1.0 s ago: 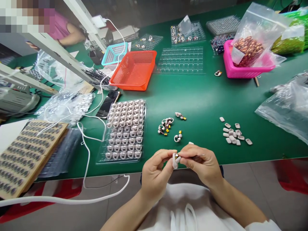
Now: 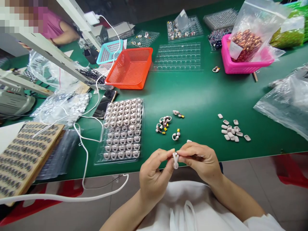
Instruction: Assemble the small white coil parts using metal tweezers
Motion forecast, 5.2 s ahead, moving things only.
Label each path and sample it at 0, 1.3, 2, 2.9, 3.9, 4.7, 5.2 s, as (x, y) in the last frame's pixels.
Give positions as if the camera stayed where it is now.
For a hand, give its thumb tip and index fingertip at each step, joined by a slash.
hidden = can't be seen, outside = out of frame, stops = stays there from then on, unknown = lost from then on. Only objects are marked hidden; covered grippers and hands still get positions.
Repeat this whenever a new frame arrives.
white coil part: (176, 160) (179, 161) (175, 168) (187, 165) (122, 140) hidden hidden
white coil part with yellow tab: (176, 135) (176, 135) (176, 135) (176, 135) (176, 135) (176, 135) (178, 142)
metal tweezers: (197, 156) (191, 155) (185, 164) (198, 157) hidden hidden hidden
left hand: (172, 161)/(176, 152) (174, 163)/(180, 153) (178, 164)/(174, 153) (188, 173)/(184, 149) (123, 139)/(128, 136) (148, 144)/(155, 138) (171, 151)/(173, 139)
right hand: (179, 159)/(178, 154) (179, 159)/(175, 157) (177, 168)/(169, 164) (181, 166)/(179, 166) (176, 153)/(166, 142) (186, 140)/(181, 138) (181, 142)/(179, 143)

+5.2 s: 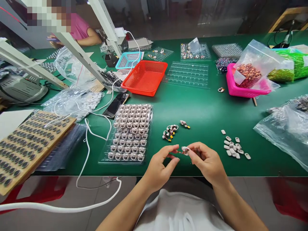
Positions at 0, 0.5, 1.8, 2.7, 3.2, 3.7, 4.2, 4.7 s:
white coil part with yellow tab: (185, 150) (187, 160) (186, 166) (184, 165) (185, 166) (184, 161) (184, 160) (186, 161)
metal tweezers: hidden (201, 157) (199, 160) (196, 173) (197, 175) hidden hidden hidden
left hand: (177, 158)/(180, 147) (184, 165)/(184, 161) (184, 166)/(186, 162) (180, 165)/(184, 155) (181, 164)/(189, 162) (181, 162)/(183, 157) (183, 161)/(183, 158) (185, 164)/(187, 160)
right hand: (188, 150)/(186, 151) (192, 159)/(188, 161) (188, 163)/(186, 165) (190, 166)/(187, 164) (190, 168)/(187, 165) (188, 166)/(185, 161) (189, 165)/(185, 163) (190, 166)/(188, 162)

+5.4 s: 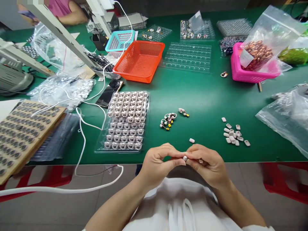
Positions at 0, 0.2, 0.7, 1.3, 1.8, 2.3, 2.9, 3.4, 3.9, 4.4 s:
white coil part with yellow tab: (185, 158) (183, 163) (186, 162) (187, 162) (181, 157) (182, 157) (181, 153) (182, 155) (180, 155) (179, 156)
metal tweezers: (200, 161) (201, 167) (204, 165) (205, 161) (201, 156) (197, 152) (198, 155) (197, 159) (198, 163) (190, 158)
left hand: (186, 162)/(186, 159) (186, 168)/(184, 163) (188, 170)/(187, 157) (184, 161)/(180, 158) (188, 158)/(185, 153) (179, 156)/(185, 152) (184, 152)/(183, 147) (189, 154)/(184, 150) (188, 153)/(183, 153) (185, 156)/(179, 152)
right hand: (188, 161)/(185, 159) (187, 166)/(184, 165) (191, 163)/(186, 161) (193, 157)/(186, 157) (190, 158)/(190, 153) (187, 155)/(187, 161) (187, 156)/(187, 160) (188, 157)/(187, 157) (188, 159)/(183, 159) (188, 159)/(182, 160)

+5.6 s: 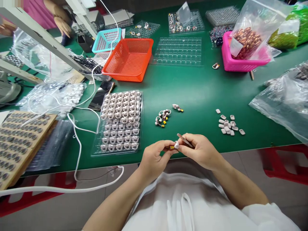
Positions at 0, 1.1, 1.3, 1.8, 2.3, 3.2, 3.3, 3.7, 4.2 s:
white coil part with yellow tab: (176, 146) (175, 148) (175, 150) (174, 154) (171, 146) (168, 145) stops
metal tweezers: (185, 141) hidden hidden (200, 141) (210, 141) (201, 148) (201, 149) (200, 149) (199, 160)
left hand: (175, 149)/(177, 147) (167, 143)/(175, 147) (173, 148)/(177, 151) (178, 154)/(177, 155) (173, 144)/(174, 144) (169, 143)/(168, 140) stops
right hand: (178, 146)/(180, 150) (183, 154)/(177, 157) (182, 157)/(176, 156) (183, 163)/(174, 163) (214, 142)/(195, 138) (198, 151)/(197, 147) (197, 152)/(196, 148) (197, 152)/(195, 148) (192, 159)/(189, 158)

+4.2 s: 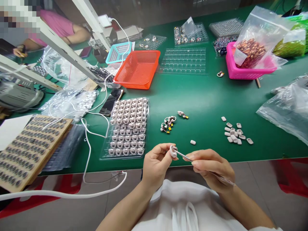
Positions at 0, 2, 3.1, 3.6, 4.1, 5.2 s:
white coil part with yellow tab: (173, 152) (186, 158) hidden hidden (183, 159) (178, 149)
metal tweezers: (205, 169) (202, 149) hidden hidden (192, 146) (194, 147)
left hand: (176, 149)/(176, 147) (188, 159)/(189, 148) unknown
right hand: (197, 168)/(195, 166) (185, 157)/(186, 154) unknown

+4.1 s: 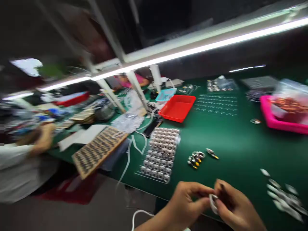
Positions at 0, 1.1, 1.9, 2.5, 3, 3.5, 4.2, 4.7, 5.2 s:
white coil part with yellow tab: (213, 203) (208, 188) (211, 194) (211, 195) (210, 200) (211, 201) (207, 195) (201, 191) (201, 189)
metal tweezers: (223, 191) (226, 193) (227, 194) (227, 196) (224, 194) (225, 197) (236, 196) (242, 202) (237, 200)
left hand: (219, 203)/(218, 195) (210, 187)/(209, 184) (209, 193)/(213, 190) (209, 194)/(214, 192) (212, 196)/(213, 195) (211, 199)/(211, 198) (210, 193)/(208, 193) (203, 188)/(203, 188) (203, 186)/(202, 186)
right hand: (213, 200)/(219, 206) (213, 192)/(214, 200) (215, 193)/(216, 202) (215, 197)/(216, 204) (214, 196)/(216, 200) (212, 197)/(215, 203) (229, 193)/(219, 198) (245, 205)/(236, 196) (237, 202)/(230, 194)

